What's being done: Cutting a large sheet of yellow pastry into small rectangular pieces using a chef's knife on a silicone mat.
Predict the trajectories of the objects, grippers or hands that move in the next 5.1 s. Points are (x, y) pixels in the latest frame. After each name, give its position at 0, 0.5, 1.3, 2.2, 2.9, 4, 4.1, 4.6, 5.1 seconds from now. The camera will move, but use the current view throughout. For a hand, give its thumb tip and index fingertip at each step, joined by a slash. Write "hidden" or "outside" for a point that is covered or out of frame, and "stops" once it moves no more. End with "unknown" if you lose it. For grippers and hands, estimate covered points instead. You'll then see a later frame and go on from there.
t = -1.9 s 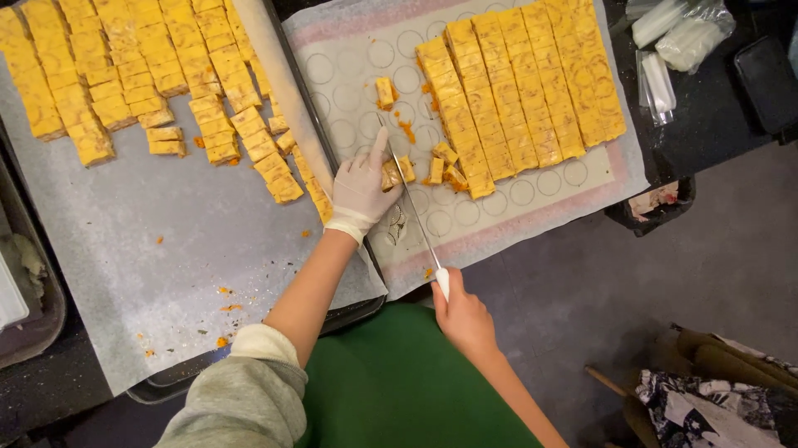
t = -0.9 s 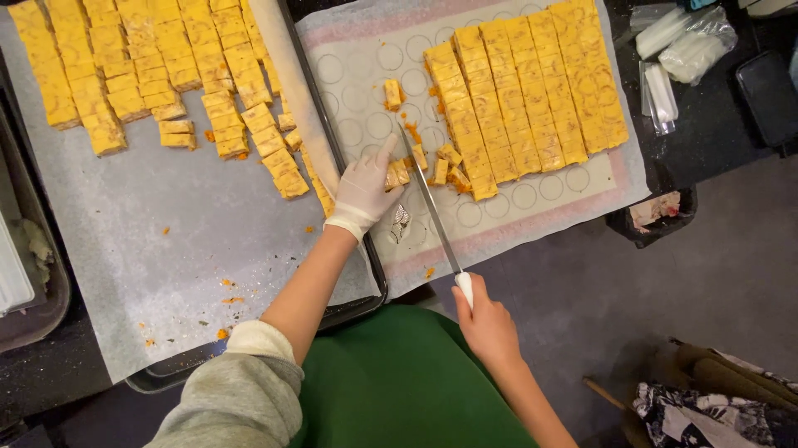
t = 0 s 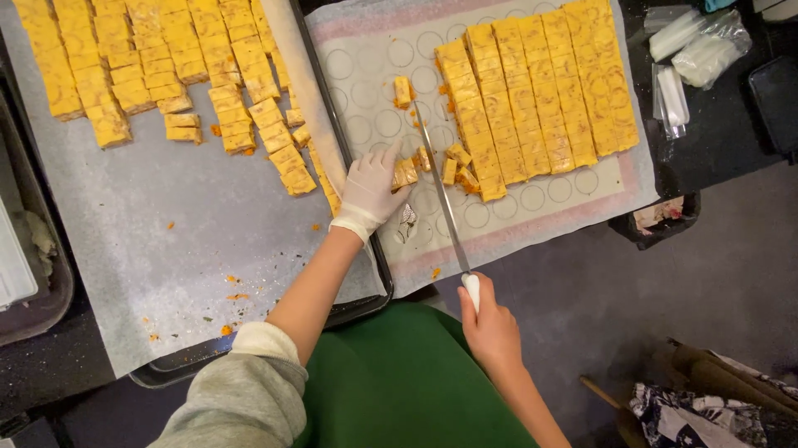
white-handled chef's knife: (445, 205) (444, 219) (441, 220) (442, 206) (425, 213) (422, 216) stops
left hand: (407, 189)/(397, 142) (408, 185)/(399, 137) (405, 191)/(398, 143) (410, 185)/(400, 137) (404, 191)/(392, 161) (387, 189)/(407, 133) (389, 190)/(406, 133) (400, 191)/(388, 129) (401, 189)/(392, 131)
right hand: (460, 294)/(469, 279) (460, 298)/(467, 284) (457, 293)/(468, 282) (456, 291)/(465, 279) (441, 289)/(452, 276) (434, 287)/(444, 278) (435, 287)/(444, 279) (436, 284)/(441, 281) (438, 284)/(442, 293)

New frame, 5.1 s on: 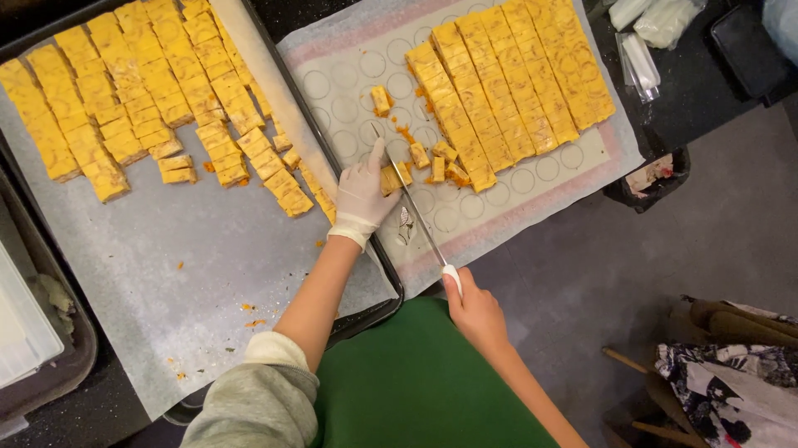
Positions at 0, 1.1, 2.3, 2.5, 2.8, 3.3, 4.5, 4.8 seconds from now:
white-handled chef's knife: (419, 218) (418, 217) (419, 222) (417, 221) (422, 226) (423, 226) (439, 216) (439, 216)
right hand: (446, 278)/(451, 287) (442, 279)/(453, 288) (441, 284)/(452, 292) (441, 286)/(452, 296) (443, 292)/(454, 301) (443, 294)/(452, 303) (466, 273)/(467, 286) (466, 278)/(466, 289)

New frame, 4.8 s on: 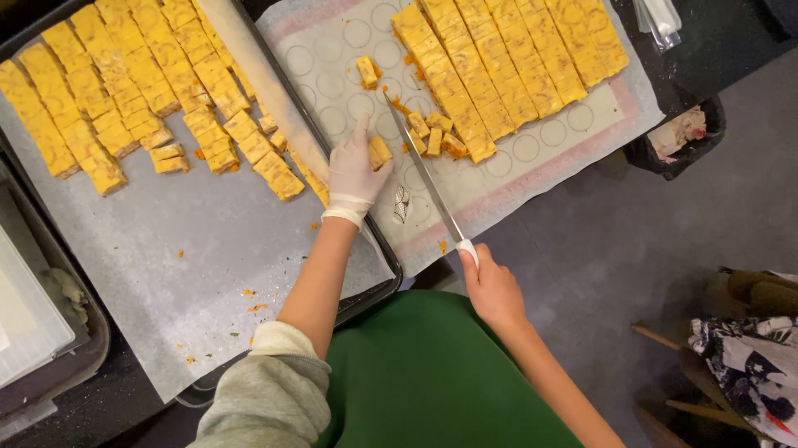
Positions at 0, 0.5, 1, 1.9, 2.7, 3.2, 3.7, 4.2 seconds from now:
white-handled chef's knife: (434, 190) (428, 192) (436, 203) (439, 209) (444, 215) (444, 218) (447, 208) (440, 203)
short strip of yellow pastry: (378, 152) (390, 152) (391, 150) hidden hidden hidden (384, 153) (401, 155)
left hand: (389, 165)/(362, 110) (403, 165)/(384, 132) (408, 160)/(375, 113) (426, 173)/(404, 127) (424, 172)/(401, 152) (415, 162)/(396, 142) (393, 173)/(369, 135) (410, 170)/(396, 144)
right hand: (464, 253)/(467, 266) (454, 259)/(461, 267) (460, 272)/(466, 277) (461, 271)/(473, 271) (470, 288)/(486, 280) (473, 294)/(486, 285) (488, 278)/(491, 294) (470, 272)/(472, 275)

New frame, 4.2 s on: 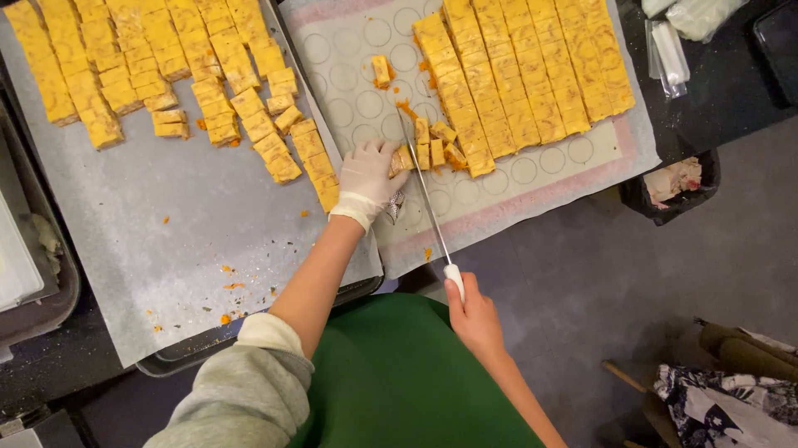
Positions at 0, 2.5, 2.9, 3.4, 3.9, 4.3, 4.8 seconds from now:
white-handled chef's knife: (431, 212) hidden (401, 192) (401, 191) (397, 187) (398, 189) (401, 195)
short strip of yellow pastry: (400, 159) hidden hidden (377, 153) (378, 157) stops
left hand: (407, 175)/(397, 147) (408, 163)/(436, 108) (359, 161)/(392, 112) (362, 164)/(392, 112) (382, 176)/(358, 107) (389, 176)/(368, 110) (388, 170)/(367, 107)
right hand: (449, 283)/(451, 287) (457, 263)/(465, 255) (413, 266)/(427, 271) (412, 257)/(424, 268) (407, 261)/(420, 271) (409, 262)/(420, 272) (412, 270)/(423, 279)

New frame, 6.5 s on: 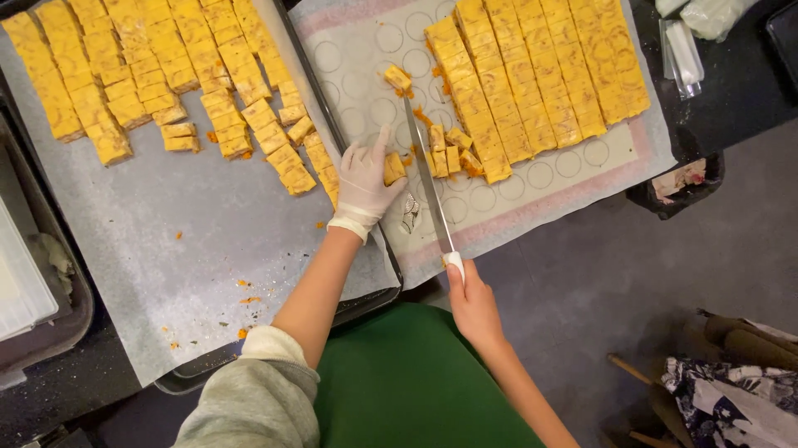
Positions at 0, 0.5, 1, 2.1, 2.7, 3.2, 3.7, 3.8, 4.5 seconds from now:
white-handled chef's knife: (433, 199) (420, 199) (419, 188) (410, 185) (408, 188) (409, 194) (411, 190) (410, 189) (405, 174)
left hand: (401, 181)/(384, 124) (405, 186)/(383, 127) (397, 136)/(396, 134) (398, 189)/(383, 161) (398, 187)/(384, 160) (388, 180)/(401, 121) (402, 196)/(383, 126) (398, 188)/(380, 129) (400, 186)/(383, 127)
right hand: (453, 265)/(450, 278) (444, 276)/(445, 284) (451, 271)/(440, 285) (434, 264)/(436, 271) (432, 262)/(437, 271) (428, 262)/(439, 270) (429, 260)/(437, 268) (433, 260)/(438, 270) (427, 245)/(432, 255)

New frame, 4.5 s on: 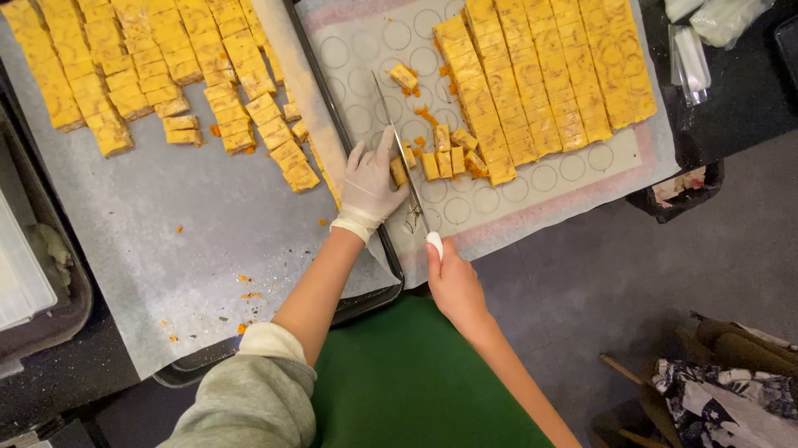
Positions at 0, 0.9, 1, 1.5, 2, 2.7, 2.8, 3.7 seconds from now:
white-handled chef's knife: (409, 174) (413, 186) (416, 188) (407, 182) (480, 164) (517, 173) (518, 177) (522, 171)
left hand: (403, 185)/(388, 125) (399, 171)/(379, 118) (398, 173)/(378, 117) (391, 190)/(366, 132) (404, 186)/(400, 143) (455, 166)/(394, 132) (451, 165)/(383, 135) (467, 167)/(405, 129)
right hand: (430, 246)/(435, 256) (436, 258)/(440, 262) (441, 263)/(444, 268) (441, 263)/(443, 266) (497, 263)/(483, 268) (534, 268)/(521, 273) (537, 267)/(525, 272) (559, 257)/(549, 262)

